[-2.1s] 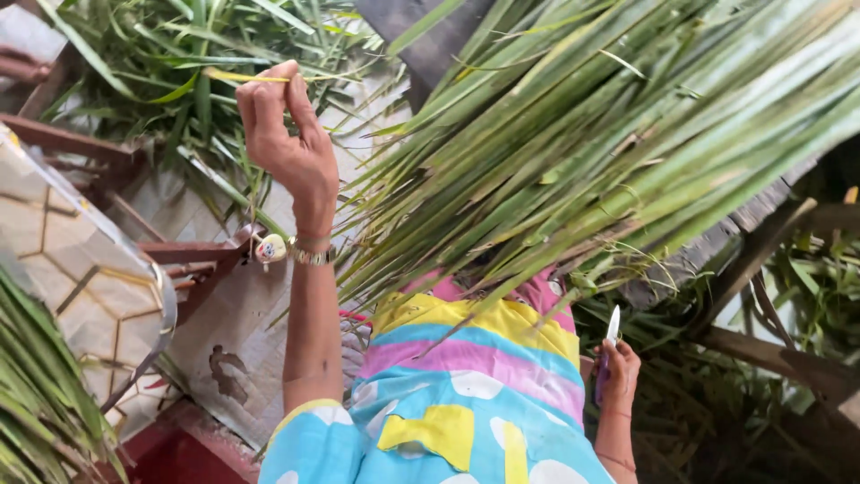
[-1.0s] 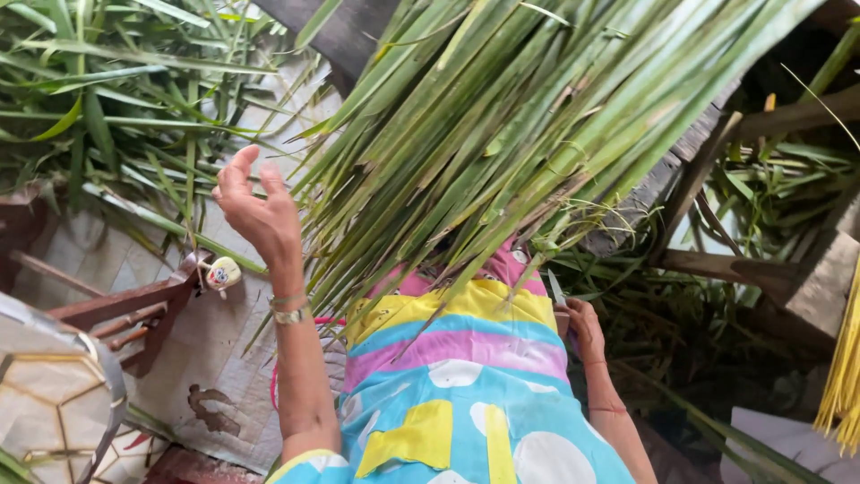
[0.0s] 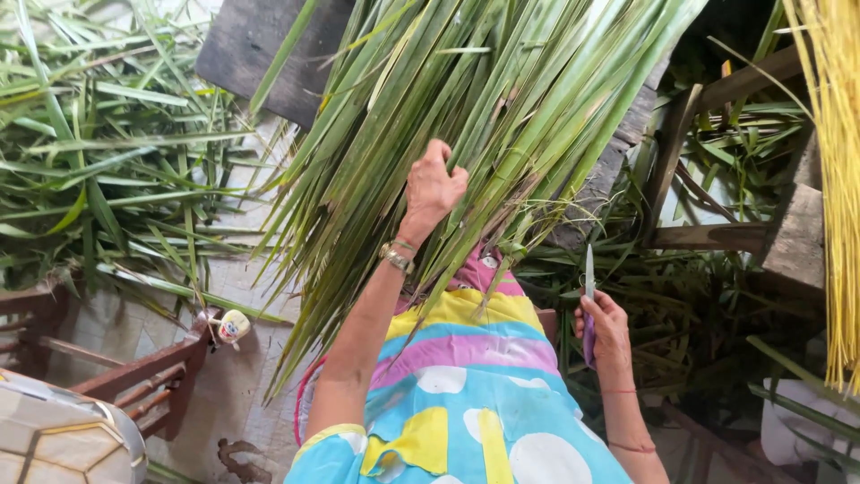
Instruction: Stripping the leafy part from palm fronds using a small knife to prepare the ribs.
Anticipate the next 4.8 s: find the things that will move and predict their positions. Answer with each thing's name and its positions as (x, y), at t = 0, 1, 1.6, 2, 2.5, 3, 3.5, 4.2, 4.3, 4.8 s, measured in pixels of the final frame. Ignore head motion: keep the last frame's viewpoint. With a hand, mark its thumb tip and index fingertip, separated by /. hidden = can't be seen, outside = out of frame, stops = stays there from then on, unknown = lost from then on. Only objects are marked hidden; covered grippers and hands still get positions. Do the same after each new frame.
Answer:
small knife with purple handle: (589, 302) (542, 295) (600, 272) (580, 282) (569, 291) (573, 292) (564, 270) (634, 203) (641, 202) (652, 191)
long green palm leaflet with rib: (470, 101) (536, 129) (688, 182) (647, 170) (637, 174) (648, 171) (641, 149) (690, 162) (687, 167) (657, 177)
left hand: (453, 170)/(448, 162) (478, 268)/(485, 246) (518, 275)/(525, 279) (521, 249)/(530, 244) (520, 252)/(522, 253) (525, 251)/(525, 252) (521, 244)/(518, 248) (474, 258)/(470, 255) (463, 257)/(455, 262) (458, 246)/(448, 255)
right hand: (583, 297)/(582, 291) (529, 247)/(523, 233) (614, 225)/(605, 219) (569, 292)/(582, 272) (561, 302)/(568, 280) (566, 299)/(574, 277) (555, 279)/(565, 255) (625, 212)/(634, 195) (630, 207)/(642, 190) (640, 196)/(652, 181)

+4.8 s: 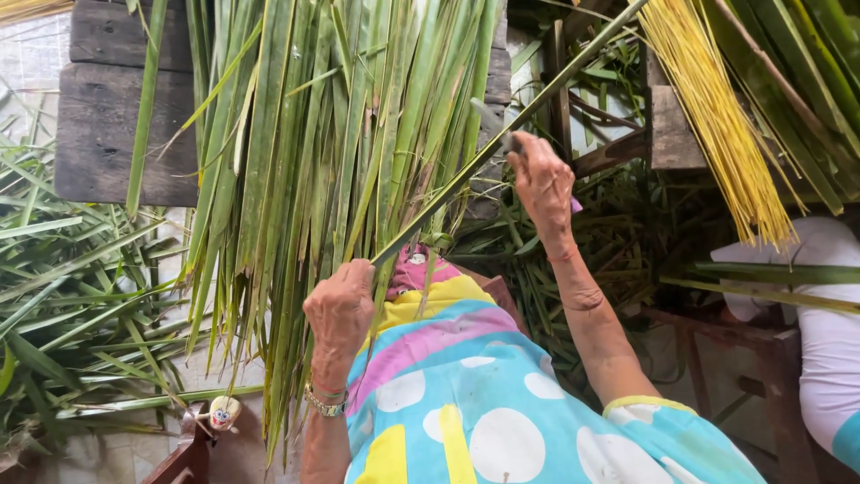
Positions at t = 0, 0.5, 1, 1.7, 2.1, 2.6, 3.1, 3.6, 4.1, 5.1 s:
small knife with purple handle: (516, 144) (638, 164) (738, 186) (718, 256) (640, 220) (607, 253) (583, 276) (566, 293) (518, 274) hidden
long green palm leaflet with rib: (511, 132) (534, 171) (514, 200) (479, 237) (494, 201) (579, 139) (498, 168) (493, 136) (495, 146) (511, 141)
green leaf blade strip: hidden hidden hidden hidden hidden (480, 255) (497, 275) hidden hidden hidden
left hand: (368, 265)/(364, 276) (260, 284)/(263, 296) (204, 281)/(204, 283) (223, 271)/(228, 270) (357, 251)/(363, 247) (455, 255)/(457, 252) (460, 236)/(463, 239) (446, 194)/(453, 192) (445, 192)/(448, 193) (441, 200)/(442, 200)
right hand: (508, 153)/(513, 135) (631, 144)/(644, 132) (727, 189)/(729, 183) (729, 251)/(721, 253) (635, 221)/(647, 218) (462, 275)/(465, 260) (527, 280)/(517, 270) (565, 302)/(567, 303) (521, 278)/(520, 280) (498, 269)/(496, 275)

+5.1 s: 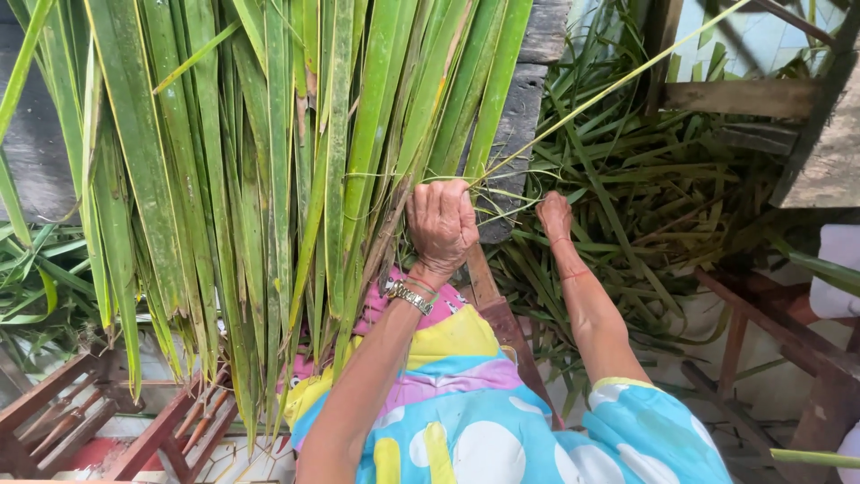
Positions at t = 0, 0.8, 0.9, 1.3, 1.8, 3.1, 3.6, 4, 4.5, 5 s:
small knife with purple handle: hidden hidden hidden (552, 210) (556, 224) (543, 298) (507, 312) (440, 354) (423, 380) (432, 389)
long green palm leaflet with rib: (611, 89) (637, 106) (639, 109) (675, 74) (682, 71) (504, 160) (330, 167) (462, 247) (546, 272) (540, 257)
left hand: (465, 191)/(468, 183) (464, 206)/(465, 195) (468, 207)/(469, 195) (474, 198)/(474, 186) (479, 192)/(481, 182) (390, 290)/(396, 282) (214, 329)/(215, 322) (356, 393)/(371, 389) (412, 395)/(428, 400) (426, 373)/(437, 389)
right hand: (547, 201)/(543, 207) (522, 197)/(519, 194) (524, 201)/(521, 196) (547, 207)/(547, 201) (559, 225)/(555, 214) (557, 321)/(548, 296) (504, 331)/(504, 304) (437, 381)/(439, 338) (430, 406)/(421, 362) (433, 414)/(431, 374)

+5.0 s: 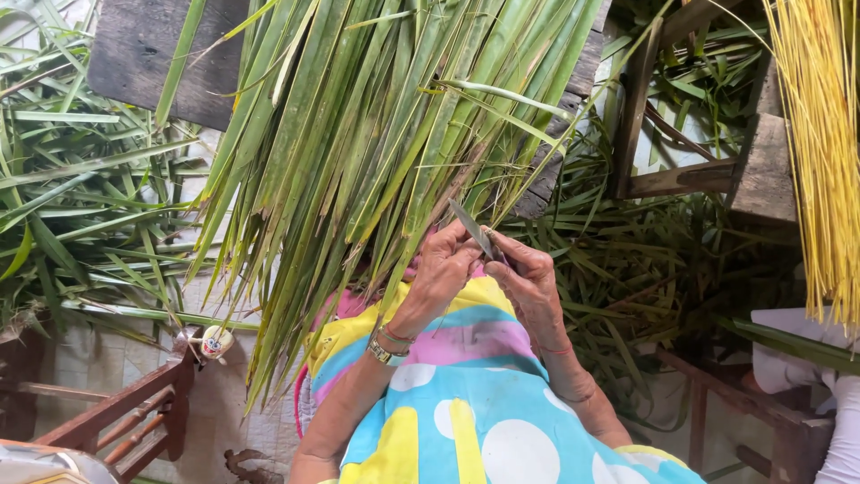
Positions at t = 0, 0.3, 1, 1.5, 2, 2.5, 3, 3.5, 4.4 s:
small knife with purple handle: (485, 245) (490, 244) (536, 210) (560, 193) (558, 190) (516, 223) (531, 204) (553, 195) (546, 205)
long green palm leaflet with rib: (580, 114) (580, 114) (571, 137) (585, 145) (594, 143) (611, 102) (575, 146) (559, 177) (552, 185)
left hand: (482, 235)/(491, 241) (488, 237)/(500, 244) (491, 259)/(493, 264) (457, 287)/(458, 292) (420, 298)/(421, 308) (487, 230)/(492, 239) (439, 281)/(442, 282) (404, 305)/(406, 301) (442, 288)/(442, 294)
right hand: (482, 268)/(487, 233) (485, 264)/(492, 230) (532, 218)/(536, 186) (559, 193)/(561, 166) (555, 194)/(559, 166) (514, 228)/(518, 196) (527, 215)/(526, 186) (551, 201)/(551, 171) (545, 207)/(544, 181)

